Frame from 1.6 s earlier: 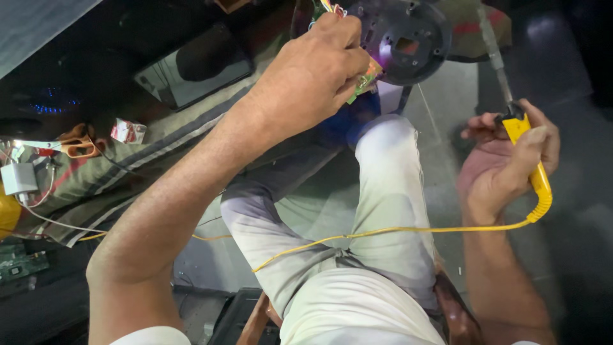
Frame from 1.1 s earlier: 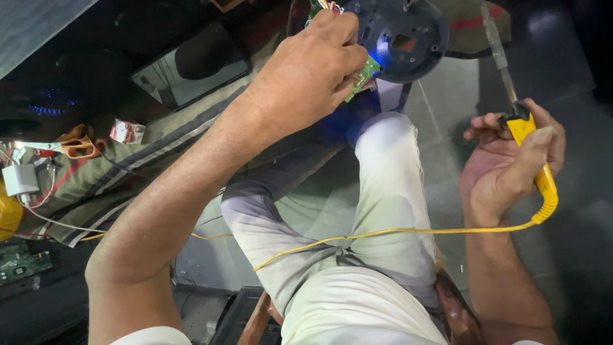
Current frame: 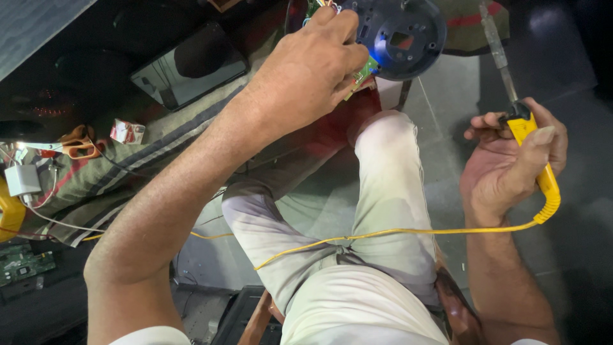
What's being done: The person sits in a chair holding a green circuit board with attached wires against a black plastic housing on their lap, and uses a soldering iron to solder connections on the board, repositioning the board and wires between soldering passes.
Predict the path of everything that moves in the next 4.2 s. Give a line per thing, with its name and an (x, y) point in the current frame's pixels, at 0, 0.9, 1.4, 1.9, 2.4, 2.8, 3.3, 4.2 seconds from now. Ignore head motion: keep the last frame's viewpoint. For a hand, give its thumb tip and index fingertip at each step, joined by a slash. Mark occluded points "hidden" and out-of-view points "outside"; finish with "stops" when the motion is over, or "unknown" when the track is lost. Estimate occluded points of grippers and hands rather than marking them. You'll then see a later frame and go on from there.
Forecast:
yellow soldering iron: (523, 127) (518, 128) (515, 129) (504, 132) (500, 132) (451, 128) (430, 128) (438, 126)
green circuit board with wires: (361, 73) (356, 72) (353, 73) (334, 66) (338, 71) (341, 70) (374, 81) (380, 82)
left hand: (356, 79)/(351, 65) (344, 76)/(345, 65) (348, 80)/(343, 70) (332, 65)/(337, 24) (331, 69)/(327, 59) (336, 69)/(326, 58) (361, 86)/(353, 72) (370, 89)/(363, 74)
right hand: (543, 135)/(518, 111) (539, 137)/(515, 112) (535, 139)/(511, 116) (526, 139)/(498, 119) (522, 140)/(498, 116) (424, 154)/(435, 119) (390, 120)/(400, 118) (393, 128)/(409, 118)

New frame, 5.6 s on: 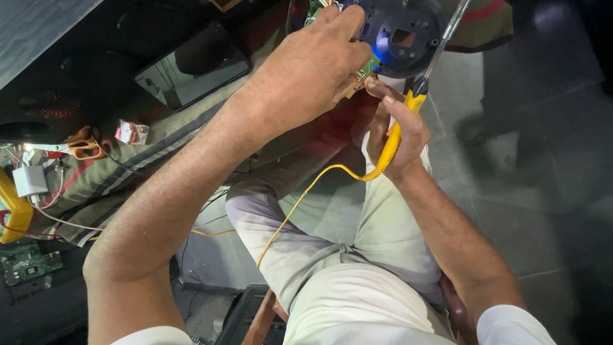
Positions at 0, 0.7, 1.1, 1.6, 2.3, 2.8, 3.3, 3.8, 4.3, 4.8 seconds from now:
yellow soldering iron: (414, 102) (498, 250) (477, 167) (437, 143) (419, 151) (420, 138) (415, 149) (401, 145) (409, 154) (399, 154)
green circuit board with wires: (364, 69) (409, 191) (349, 128) (339, 117) (332, 121) (325, 115) (313, 114) (308, 117) (242, 95) (247, 100)
left hand: (362, 86)/(355, 71) (393, 180)/(388, 168) (324, 146)/(306, 114) (316, 132)/(299, 104) (301, 135)/(283, 109) (294, 132)/(276, 104) (268, 133)/(248, 110) (259, 143)/(240, 116) (199, 234)/(148, 161) (275, 203)/(278, 176)
right hand: (376, 99)/(389, 91) (401, 210)/(471, 210) (363, 172)/(426, 173) (356, 147)/(400, 152) (347, 145)/(388, 151) (346, 138)/(386, 140) (327, 153)/(375, 157) (321, 157)/(361, 154) (330, 158)/(369, 168) (321, 155)/(349, 164)

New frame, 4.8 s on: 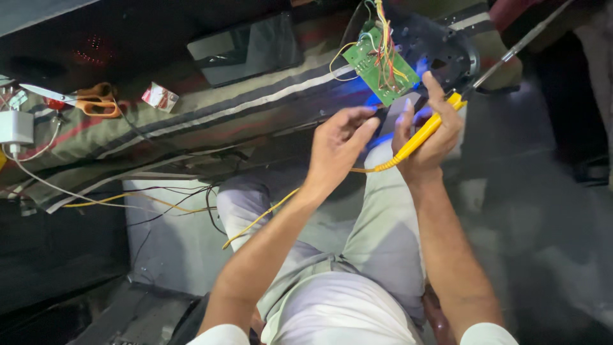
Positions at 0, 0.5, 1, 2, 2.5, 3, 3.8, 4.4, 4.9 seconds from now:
yellow soldering iron: (454, 103) (451, 102) (462, 106) (466, 144) (476, 110) (455, 100) (454, 95) (452, 92) (450, 88)
green circuit board with wires: (379, 66) (379, 63) (383, 62) (382, 60) (382, 60) (387, 51) stops
left hand: (375, 124)/(375, 113) (376, 106)/(378, 102) (380, 109)/(382, 109) (346, 85)/(347, 66) (339, 69)/(341, 57) (360, 41)/(361, 29) (364, 40)/(366, 28) (365, 38)/(366, 27) (370, 33)/(370, 23)
right hand: (408, 103)/(432, 102) (406, 102)/(429, 102) (417, 106)/(442, 105) (430, 144)/(445, 149) (439, 108)/(457, 108) (423, 99)/(435, 99) (415, 93)/(432, 95) (401, 92)/(429, 91) (400, 90)/(428, 87)

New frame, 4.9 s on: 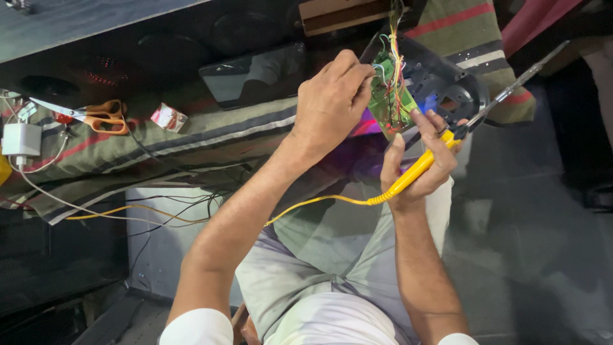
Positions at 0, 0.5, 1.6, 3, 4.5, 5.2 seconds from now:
yellow soldering iron: (448, 139) (453, 139) (469, 138) stops
left hand: (370, 81)/(370, 72) (377, 121)/(377, 110) (403, 135)/(412, 126) (406, 133)/(413, 119) (416, 129)/(418, 117) (416, 129)/(419, 117)
right hand: (399, 135)/(427, 138) (387, 140)/(437, 132) (395, 140)/(447, 134) stops

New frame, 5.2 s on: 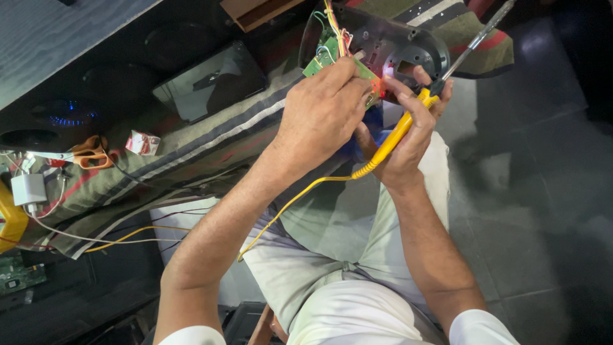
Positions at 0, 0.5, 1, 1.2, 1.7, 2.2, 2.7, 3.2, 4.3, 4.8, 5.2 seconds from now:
left hand: (366, 101)/(366, 87) (362, 105)/(360, 96) (361, 108)/(359, 97) (359, 109)/(359, 97) (362, 110)/(358, 100) (362, 111)/(359, 101) (361, 112)/(359, 100) (359, 109)/(359, 99) (364, 108)/(360, 98) stops

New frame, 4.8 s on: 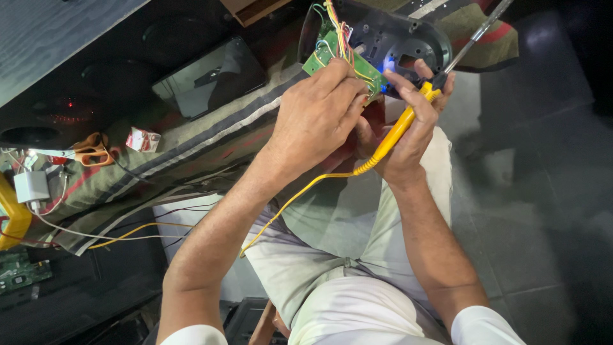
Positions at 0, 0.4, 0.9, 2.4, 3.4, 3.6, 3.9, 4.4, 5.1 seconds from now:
left hand: (365, 100)/(362, 91) (363, 102)/(363, 92) (353, 113)/(352, 102) (345, 112)/(345, 101) (347, 112)/(348, 100) (347, 112)/(347, 101) (351, 109)/(350, 98) (357, 106)/(357, 93) (358, 107)/(358, 97)

